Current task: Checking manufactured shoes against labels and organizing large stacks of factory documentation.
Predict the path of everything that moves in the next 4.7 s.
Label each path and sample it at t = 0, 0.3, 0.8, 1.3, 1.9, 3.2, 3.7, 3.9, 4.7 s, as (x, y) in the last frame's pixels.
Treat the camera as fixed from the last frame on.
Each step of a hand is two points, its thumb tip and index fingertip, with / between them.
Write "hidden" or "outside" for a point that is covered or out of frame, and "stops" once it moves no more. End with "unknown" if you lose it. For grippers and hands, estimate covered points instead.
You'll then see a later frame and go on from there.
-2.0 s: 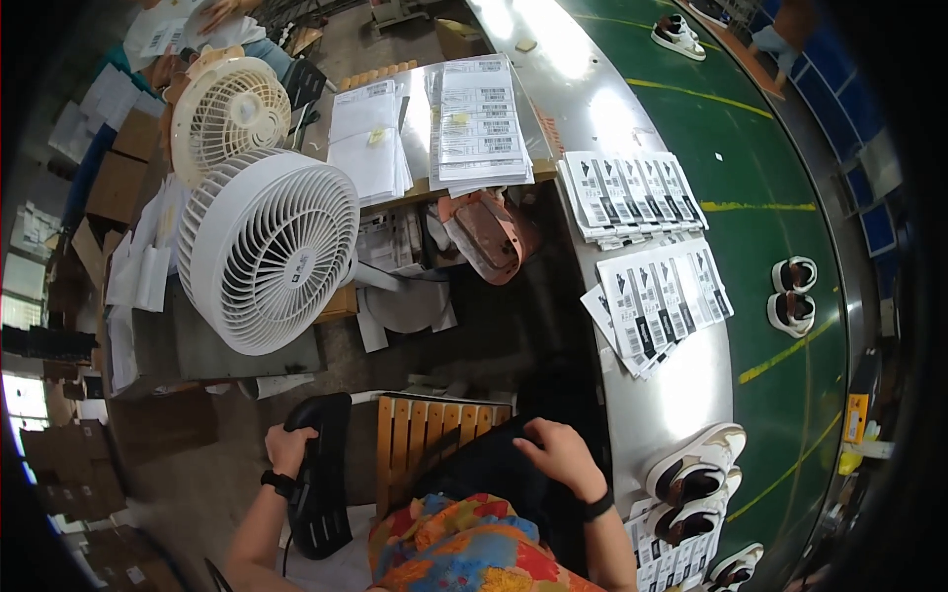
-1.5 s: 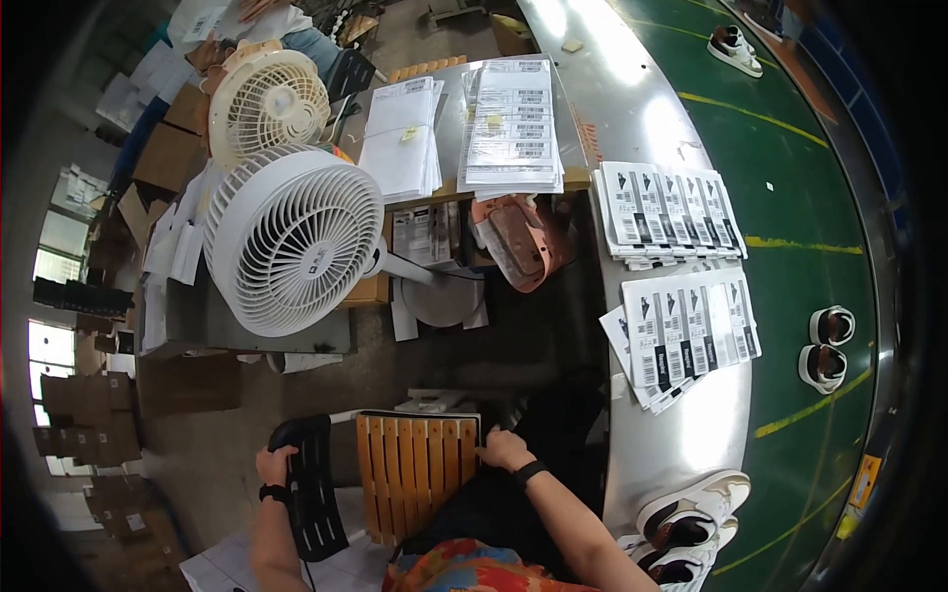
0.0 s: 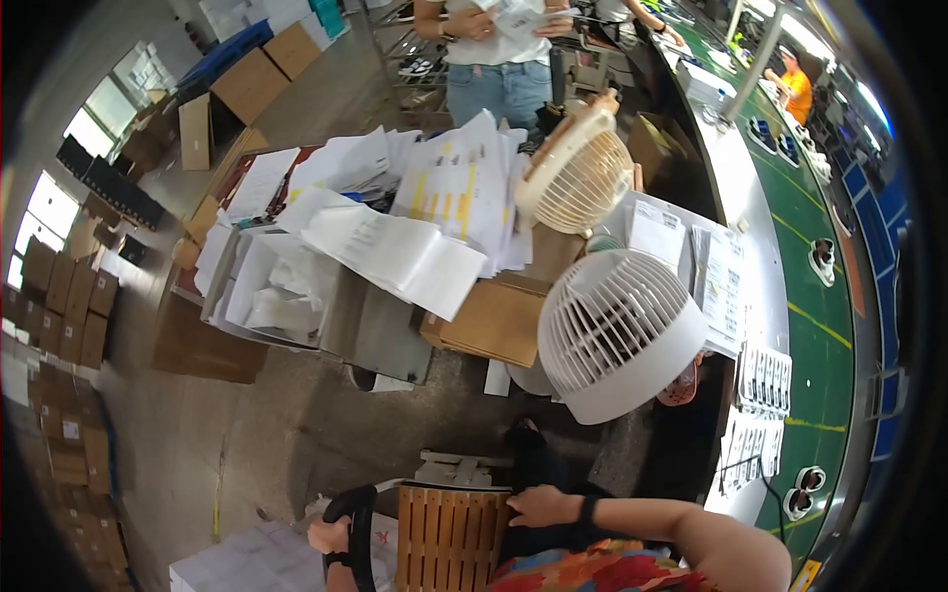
long white paper strip: (388, 249) (388, 249) (373, 256) (403, 275) stops
binder-clipped stack of highlighted documents: (452, 185) (452, 185) (448, 194) (447, 206) (442, 170) (402, 171) (406, 139) (413, 145) (394, 154)
rubber-banded label bundle with mostly blank top sheet: hidden hidden hidden hidden hidden hidden (443, 148) (442, 159) (469, 216)
left hand: (346, 520)/(329, 518) (347, 466)/(320, 453) (395, 233)/(387, 229) (373, 211)/(381, 195) (431, 190)/(426, 177) (399, 167)/(398, 159) (407, 145)/(408, 140) (414, 163)/(415, 158) (379, 142)/(389, 140)
right hand: (513, 524)/(515, 507) (565, 475)/(558, 441) (479, 244)/(513, 227) (478, 246)/(518, 234) (457, 230)/(479, 222) (426, 227)/(468, 203) (418, 207)/(437, 178) (382, 193)/(413, 179) (483, 251)/(486, 258)

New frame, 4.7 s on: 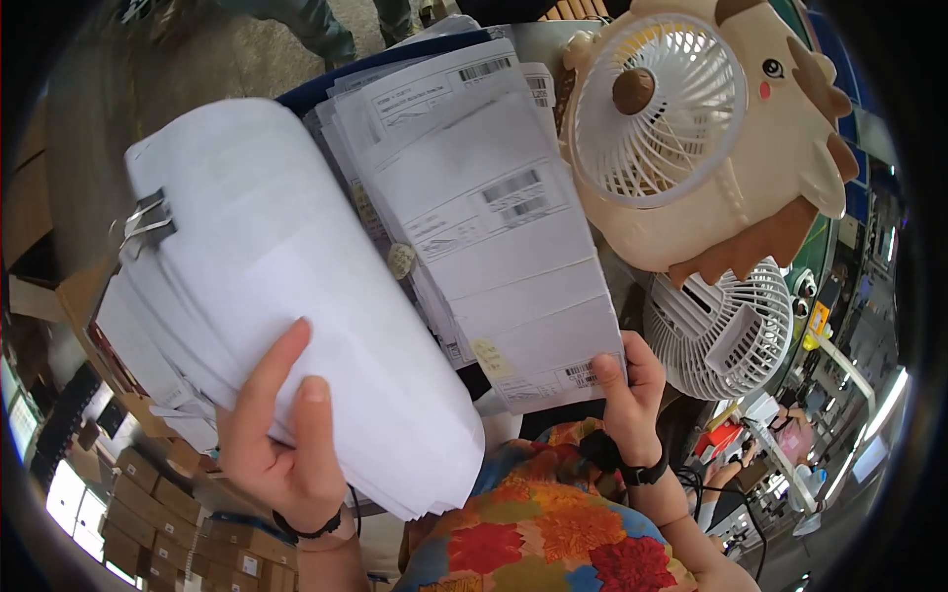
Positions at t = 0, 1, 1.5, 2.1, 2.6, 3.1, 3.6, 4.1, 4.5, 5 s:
binder-clipped stack of highlighted documents: (304, 303) (228, 306) (229, 289) (223, 284) (351, 268) (299, 270) (225, 269) (218, 248) hidden hidden
rubber-banded label bundle with mostly blank top sheet: (481, 237) (349, 313) (360, 295) (361, 280) (517, 225) (393, 259) (356, 268) (279, 255) hidden hidden
rubber-banded bundle of full barcode label sheets: (481, 210) (481, 210) (481, 210) (481, 210) (481, 210) (481, 210) (481, 199) (396, 264) (347, 286) hidden
left hand: (305, 385)/(289, 331) (364, 333)/(337, 321) (349, 348)/(313, 315) (351, 350)/(313, 327) (419, 338)/(412, 255) (447, 361)/(382, 271) (368, 357)/(335, 302) (391, 350)/(303, 282) (346, 379)/(255, 326) unknown
right hand: (594, 359)/(588, 344) (507, 518)/(514, 478) unknown

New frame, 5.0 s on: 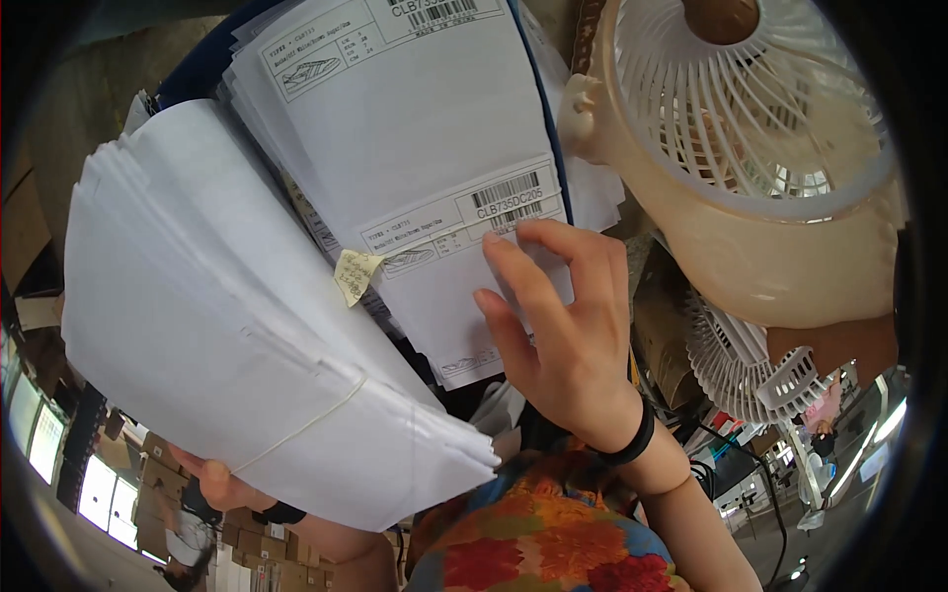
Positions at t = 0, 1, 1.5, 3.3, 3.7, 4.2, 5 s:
right hand: (504, 299)/(499, 244) (440, 342)/(409, 312) (454, 319)/(424, 303) (504, 284)/(515, 217) (498, 285)/(497, 212) (490, 249)/(487, 213) (513, 244)/(515, 233)

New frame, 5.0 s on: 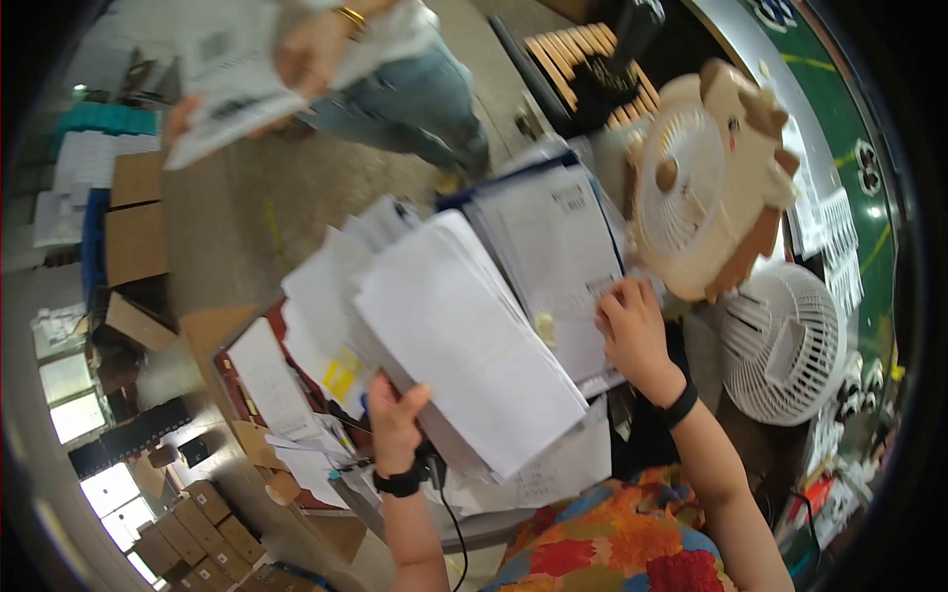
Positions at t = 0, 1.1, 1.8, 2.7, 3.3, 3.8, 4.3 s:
binder-clipped stack of highlighted documents: (430, 414) (431, 399) (455, 316) (529, 312) (433, 317) (435, 350) (440, 341)
rubber-banded label bundle with mostly blank top sheet: hidden hidden (525, 323) (619, 274) (486, 346) (464, 351) (471, 343)
rubber-banded bundle of full barcode label sheets: (471, 340) (484, 334) (588, 269) (552, 299) (521, 324) (527, 325) (534, 322)
left hand: (424, 387)/(410, 354) (439, 368)/(428, 349) (531, 345)/(505, 325) (599, 347)/(558, 278) (528, 353)/(493, 321) (502, 358)/(445, 342) (511, 354)/(451, 331)
right hand: (605, 322)/(605, 312) (606, 353)/(613, 331) (650, 359)/(640, 316) (663, 361)/(666, 288) (572, 472)/(564, 396) (606, 323)/(633, 289) (596, 315)/(614, 296)

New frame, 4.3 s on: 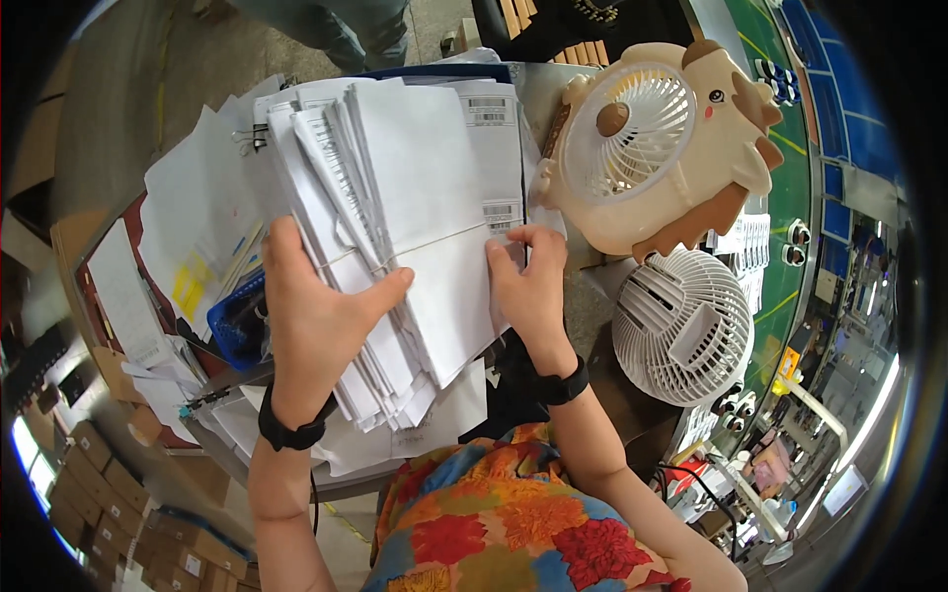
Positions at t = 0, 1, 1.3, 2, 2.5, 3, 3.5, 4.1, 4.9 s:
binder-clipped stack of highlighted documents: (304, 244) (203, 214) (205, 195) (201, 187) (203, 185) (217, 188) (218, 183) (226, 197) (406, 244)
rubber-banded label bundle with mostly blank top sheet: (341, 252) hidden hidden hidden hidden hidden hidden hidden (448, 214)
rubber-banded bundle of full barcode label sheets: (422, 237) (330, 240) (322, 242) (284, 258) (285, 262) (292, 256) (294, 247) (304, 248) hidden
rubber-banded label bundle with yellow note: (496, 185) (474, 174) (464, 170) (410, 169) (388, 168) (384, 176) (378, 179) (391, 195) hidden
left hand: (388, 272)/(320, 233) (298, 279)/(223, 219) (287, 277)/(215, 211) (260, 276)/(206, 204) (268, 270)/(211, 205) (275, 277)/(212, 201) (283, 268)/(218, 196) (289, 250)/(226, 190) (420, 219)/(415, 168)
right hand: (493, 247)/(516, 231) (436, 283)/(458, 254) (449, 255)/(500, 207) (390, 305)/(381, 236) (371, 307)/(362, 240) (365, 324)/(366, 255) (373, 319)/(370, 252) (388, 340)/(393, 280) (481, 325)/(505, 255)

